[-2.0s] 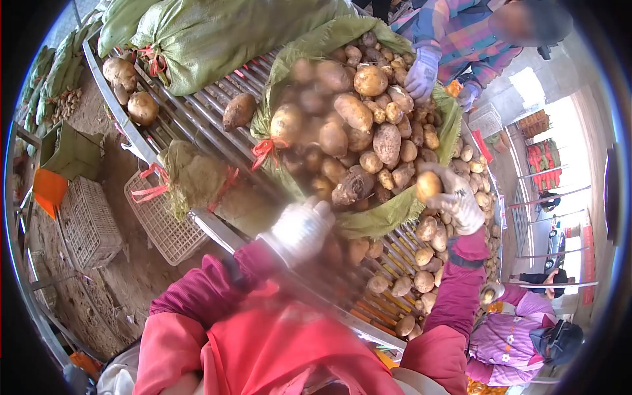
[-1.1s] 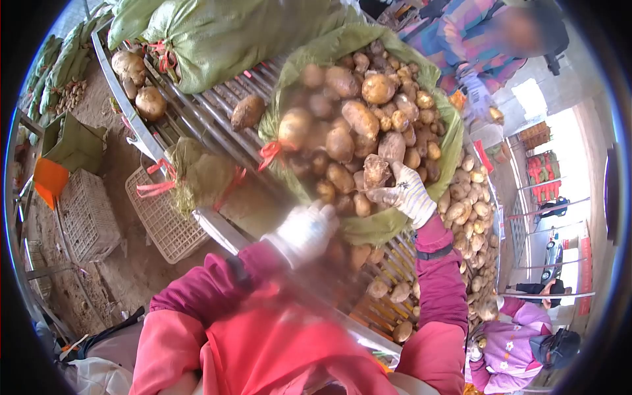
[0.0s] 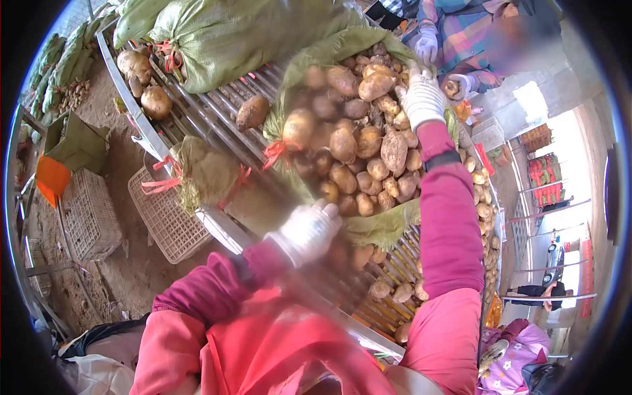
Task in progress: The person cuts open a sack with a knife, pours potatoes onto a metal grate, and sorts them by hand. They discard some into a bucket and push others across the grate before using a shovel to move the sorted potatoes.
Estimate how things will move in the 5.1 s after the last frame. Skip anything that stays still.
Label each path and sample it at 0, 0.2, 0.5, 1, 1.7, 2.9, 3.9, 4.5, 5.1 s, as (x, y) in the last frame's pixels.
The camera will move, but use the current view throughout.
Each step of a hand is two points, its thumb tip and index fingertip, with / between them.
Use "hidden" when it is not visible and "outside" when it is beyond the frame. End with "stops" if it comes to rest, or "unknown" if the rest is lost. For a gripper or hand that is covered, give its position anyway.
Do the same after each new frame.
open green sack of potatoes: (359, 136) (358, 136) (359, 136) (362, 139) (367, 137) (413, 131) (402, 141) (421, 145) (431, 143)
large oblong tan potato: (375, 86) (375, 86) (375, 86) (375, 86) (375, 86) hidden (458, 184) hidden hidden
left hand: (327, 230)/(327, 228) (327, 230)/(327, 227) (327, 228)/(327, 224) (323, 233)/(325, 227) (329, 230)/(332, 223) (339, 240)/(339, 220) (324, 231)/(333, 219) (333, 229)/(341, 219) (359, 215)/(360, 212)
right hand: (397, 89)/(404, 71) (354, 158)/(359, 143) (341, 190)/(349, 169) (351, 194)/(350, 176) (417, 182)/(427, 170) (399, 190)/(409, 173) (465, 200)/(456, 176) (412, 250)/(412, 246) (412, 267)/(421, 247)

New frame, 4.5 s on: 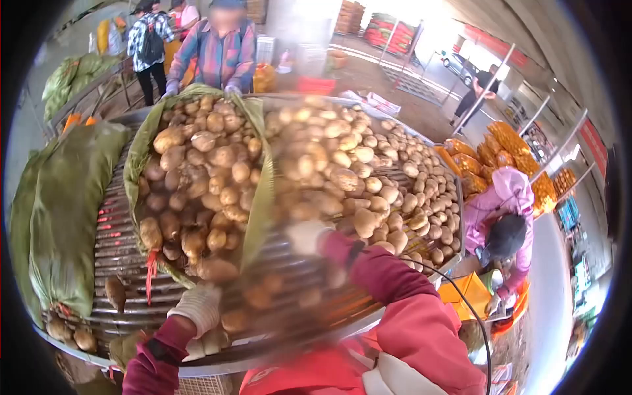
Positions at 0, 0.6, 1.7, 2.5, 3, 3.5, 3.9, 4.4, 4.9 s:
open green sack of potatoes: (199, 183) (198, 176) (201, 166) (199, 173) (204, 170) (199, 176) (197, 174) (200, 182) (208, 167)
dark brown oval potato: (116, 293) (116, 293) (116, 293) (116, 293) (116, 293) (116, 293) (116, 293) (116, 293) (109, 280)
left hand: (216, 310)/(215, 297) (212, 287)/(213, 282) (176, 212)/(179, 207) (216, 277)/(205, 264) (210, 268)/(215, 263) (200, 271)/(195, 270) (202, 290)/(199, 287) (205, 288)/(202, 282) (120, 285)/(114, 280)
right hand: (295, 246)/(295, 240) (305, 261)/(293, 239) (367, 295)/(363, 287) (366, 295)/(363, 289) (367, 297)/(365, 286) (363, 298)/(361, 292) (364, 303)/(357, 297) stops

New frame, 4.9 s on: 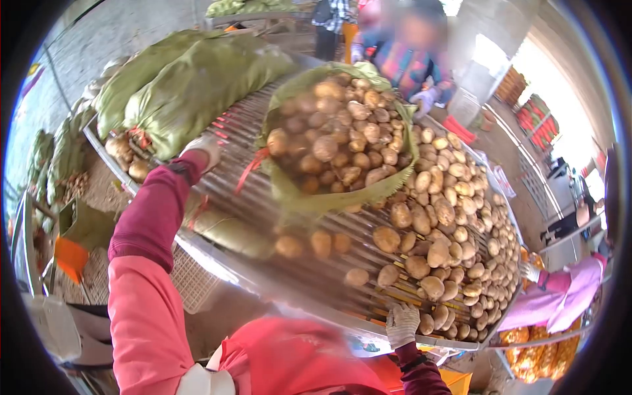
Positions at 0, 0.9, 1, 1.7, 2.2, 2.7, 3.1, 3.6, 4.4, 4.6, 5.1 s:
dark brown oval potato: (209, 148) (347, 120) (356, 121) hidden hidden hidden hidden hidden hidden hidden hidden
left hand: (216, 158)/(214, 152) (330, 136)/(344, 128) (349, 163)/(359, 163) (350, 303)/(357, 297) (352, 313)/(354, 305) (345, 316)/(357, 302) (347, 321)/(356, 303) (349, 318)/(354, 302) (306, 271)/(302, 267) stops
right hand: (389, 314)/(390, 306) (389, 314)/(392, 305) (387, 315)/(390, 305) (391, 319)/(392, 311) (390, 320)/(391, 312) (385, 320)/(389, 309) (386, 319)/(388, 305) (388, 318)/(389, 307) (415, 196)/(414, 182) (424, 187)/(427, 173) (387, 185)/(389, 161)

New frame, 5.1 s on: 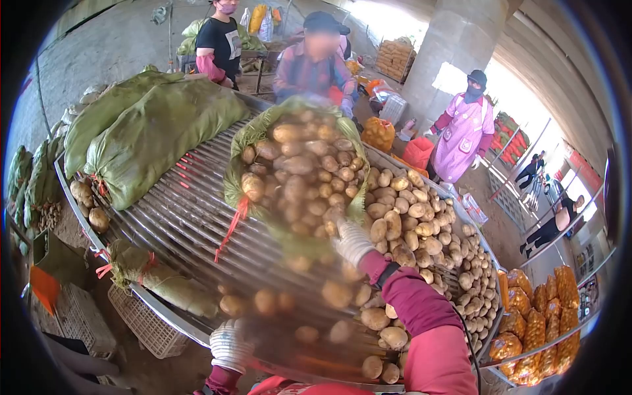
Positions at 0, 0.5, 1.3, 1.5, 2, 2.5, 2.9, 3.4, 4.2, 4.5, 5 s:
long rough-skinned potato: hidden hidden hidden hidden (308, 185) (328, 201) (405, 257) stops
right hand: (333, 240)/(335, 214) (346, 252)/(352, 237) (334, 241)/(342, 230) (309, 196)/(319, 188) (300, 183)/(303, 173) (327, 195)/(324, 185) (292, 257)/(290, 239) (314, 297)/(305, 265) stops

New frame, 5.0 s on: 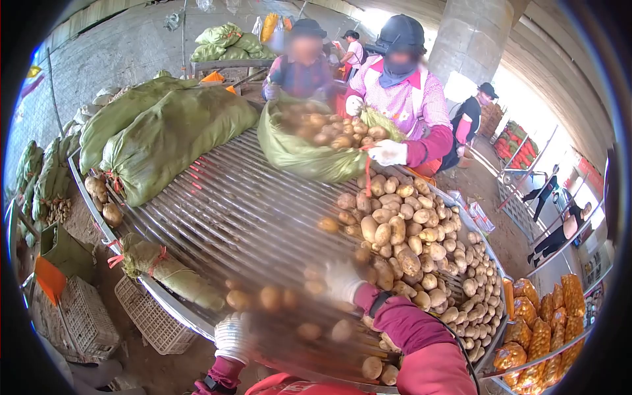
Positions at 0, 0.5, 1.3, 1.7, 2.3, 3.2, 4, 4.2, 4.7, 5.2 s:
right hand: (314, 291)/(310, 263) (315, 294)/(310, 265) (317, 294)/(310, 267) (393, 203)/(395, 195) (373, 288)/(378, 265) stops

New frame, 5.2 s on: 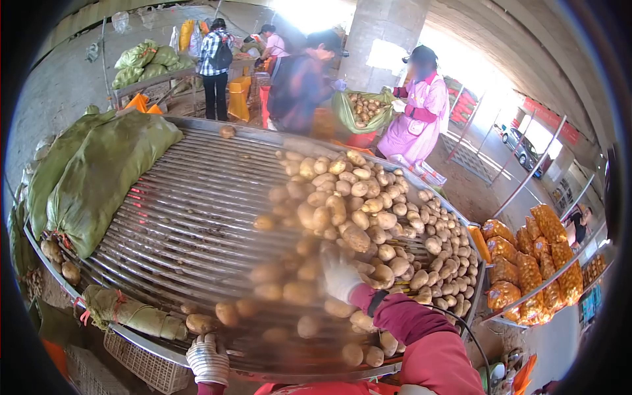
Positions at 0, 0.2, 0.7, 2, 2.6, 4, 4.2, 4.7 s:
mottled brown potato: hidden hidden hidden hidden hidden (290, 293) (311, 316) hidden
left hand: (219, 342)/(214, 339) (218, 342)/(213, 339) (219, 343)/(214, 339) (224, 341)/(217, 336) (221, 347)/(216, 339) (221, 345)/(216, 342) (218, 347)/(216, 344) (221, 353)/(219, 351)
right hand: (327, 279)/(325, 254) (324, 278)/(326, 254) (323, 277)/(325, 253) (325, 280)/(325, 254) (321, 279)/(326, 254) (292, 299)/(292, 282) (304, 316)/(303, 298) (205, 333)/(196, 318)

